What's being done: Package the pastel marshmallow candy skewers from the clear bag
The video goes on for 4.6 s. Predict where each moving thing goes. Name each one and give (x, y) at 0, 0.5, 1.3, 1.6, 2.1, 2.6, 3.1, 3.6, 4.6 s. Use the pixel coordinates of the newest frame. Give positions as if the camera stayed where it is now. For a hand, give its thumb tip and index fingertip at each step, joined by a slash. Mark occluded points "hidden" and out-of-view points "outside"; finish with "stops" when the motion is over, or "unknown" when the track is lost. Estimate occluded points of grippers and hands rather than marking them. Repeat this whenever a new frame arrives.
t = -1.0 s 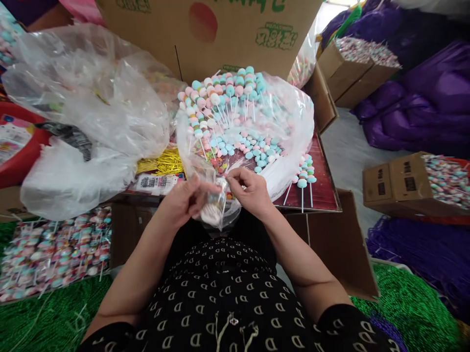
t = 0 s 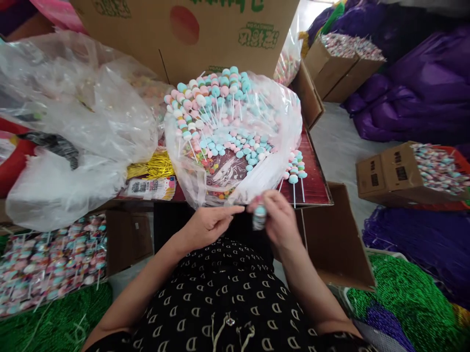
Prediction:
wrapped marshmallow skewer: (259, 215) (312, 239) hidden hidden hidden hidden hidden hidden hidden
pastel marshmallow skewer: (300, 165) (300, 165) (300, 165) (300, 165) (300, 165) (300, 165) (300, 165) (300, 165) (314, 164)
clear printed candy wrapper: (150, 189) (150, 189) (149, 188) (145, 184) (204, 183) (230, 186) (252, 186) (294, 187) (302, 167)
left hand: (228, 216)/(242, 210) (161, 187)/(157, 184) (160, 183)/(159, 186) (165, 178)/(164, 183) (211, 182)/(206, 172) (220, 185)/(213, 197) (224, 185)/(217, 196) (241, 185)/(232, 191) (225, 177)/(217, 182)
right hand: (265, 196)/(265, 201) (344, 221)/(349, 221) (261, 204)/(257, 202) (239, 202)/(232, 202) (222, 178)/(216, 181) (239, 182)/(239, 197) (248, 183)/(252, 201) (266, 183)/(265, 205) (325, 181)/(319, 180)

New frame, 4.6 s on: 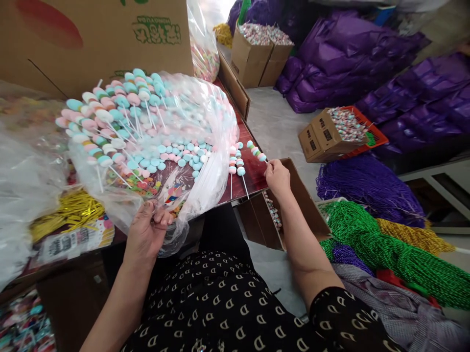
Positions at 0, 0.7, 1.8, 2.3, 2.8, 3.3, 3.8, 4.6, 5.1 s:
pastel marshmallow skewer: (256, 152) (251, 147) (249, 140) (251, 140) (253, 141) (211, 175) (190, 199) (188, 208) (176, 206)
clear printed candy wrapper: (170, 199) (167, 200) (166, 204) (166, 203) (163, 217) (177, 214) (190, 211) (182, 217) (175, 214)
left hand: (157, 202)/(156, 207) (153, 204)/(149, 216) (155, 206)/(151, 213) (155, 204)/(151, 215) (151, 203)/(151, 218) unknown
right hand: (268, 166)/(265, 165) (267, 150)/(265, 151) (252, 133)/(256, 131) unknown

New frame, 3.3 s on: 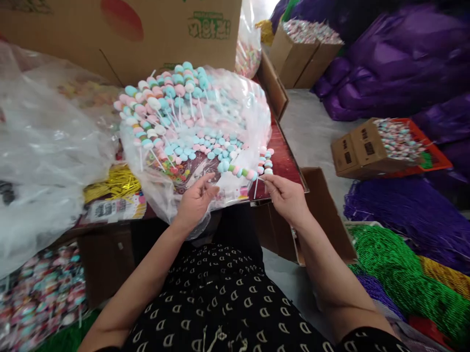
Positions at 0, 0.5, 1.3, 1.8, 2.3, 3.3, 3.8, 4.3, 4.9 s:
pastel marshmallow skewer: (239, 171) (215, 191) (212, 199) (202, 195) (213, 171) (226, 161) (231, 194) (239, 200) (236, 203)
clear printed candy wrapper: (202, 203) (214, 202) (206, 206) (201, 202) (204, 204) (201, 200) (196, 192) (196, 201) (198, 204)
right hand: (266, 182)/(257, 179) (242, 200)/(232, 199) (231, 210)/(223, 210) (220, 208)/(217, 211) (218, 193)/(219, 199) (226, 189)/(225, 199) (244, 208)/(248, 220) (256, 206)/(252, 206) (257, 206)/(252, 205)

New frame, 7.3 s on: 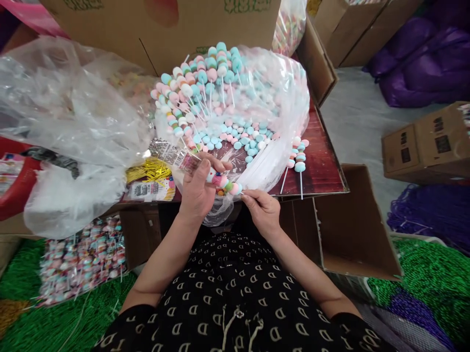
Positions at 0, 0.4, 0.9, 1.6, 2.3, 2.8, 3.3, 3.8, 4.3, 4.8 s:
pastel marshmallow skewer: (222, 183) (218, 184) (222, 185) (220, 183) (216, 181) (215, 189) (215, 187) (210, 179) (208, 186) (203, 170)
clear printed candy wrapper: (184, 161) (184, 162) (186, 166) (187, 165) (189, 163) (200, 175) (201, 174) (204, 174) (203, 182) (203, 170)
left hand: (208, 157)/(211, 160) (214, 164)/(214, 167) (188, 151)/(193, 153) (206, 165)/(212, 164) (218, 169)/(221, 167) (203, 165)/(208, 164) (202, 169)/(209, 163) (214, 171)/(218, 172) (199, 163)/(203, 162) (218, 173)/(219, 174)
right hand: (241, 195)/(238, 197) (240, 196)/(235, 204) (240, 199)/(240, 202) (238, 198)/(234, 198) (231, 197)/(225, 197) (231, 202)/(225, 208) (231, 200)/(226, 208) (230, 199)/(225, 202) (229, 204)/(223, 207) (230, 197)/(228, 202)

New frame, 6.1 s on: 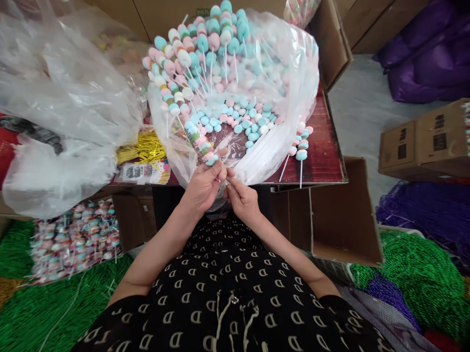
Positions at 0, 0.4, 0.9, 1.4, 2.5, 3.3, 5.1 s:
pastel marshmallow skewer: (201, 144) (200, 151) (236, 164) (199, 153) (118, 160) (168, 142) (193, 141)
clear printed candy wrapper: (201, 144) (200, 151) (236, 164) (199, 153) (118, 160) (168, 142) (193, 141)
gold twist tie: hidden hidden hidden hidden (163, 150) (174, 168) (194, 166)
left hand: (226, 158)/(228, 152) (226, 168)/(228, 180) (231, 178)/(232, 182) (197, 176)/(196, 184) (130, 165)/(140, 176) (172, 162)/(173, 176) (193, 164)/(196, 169)
right hand: (226, 186)/(217, 177) (239, 180)/(233, 181) (219, 170)/(221, 168) (182, 168)/(190, 160) (163, 150)/(165, 153) (182, 171)/(181, 174) (196, 165)/(194, 167)

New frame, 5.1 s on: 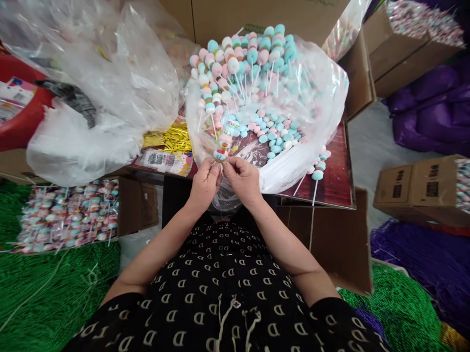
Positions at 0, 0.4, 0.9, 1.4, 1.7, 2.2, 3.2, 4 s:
pastel marshmallow skewer: (226, 140) (229, 140) (254, 170) (230, 160) (245, 166) (241, 190) hidden hidden
clear printed candy wrapper: (226, 140) (229, 140) (254, 170) (230, 160) (245, 166) (241, 190) hidden hidden
gold twist tie: (221, 163) (222, 165) (230, 149) (234, 173) (245, 149) hidden hidden hidden
clear printed candy wrapper: (165, 161) (165, 161) (165, 161) (165, 161) (165, 161) (165, 161) (165, 161) (178, 158)
left hand: (222, 161)/(222, 166) (225, 162)/(222, 164) (217, 156)/(221, 143) (204, 129)/(233, 160) (235, 154)/(238, 192) (254, 195)/(264, 186) (174, 160)/(174, 157) (178, 147)/(177, 151)
right hand: (223, 163)/(219, 165) (223, 163)/(224, 168) (231, 159)/(235, 159) (241, 163)/(236, 169) (252, 158)/(246, 163) (257, 182)/(254, 187) (370, 219)/(384, 226) (259, 177)/(252, 174)

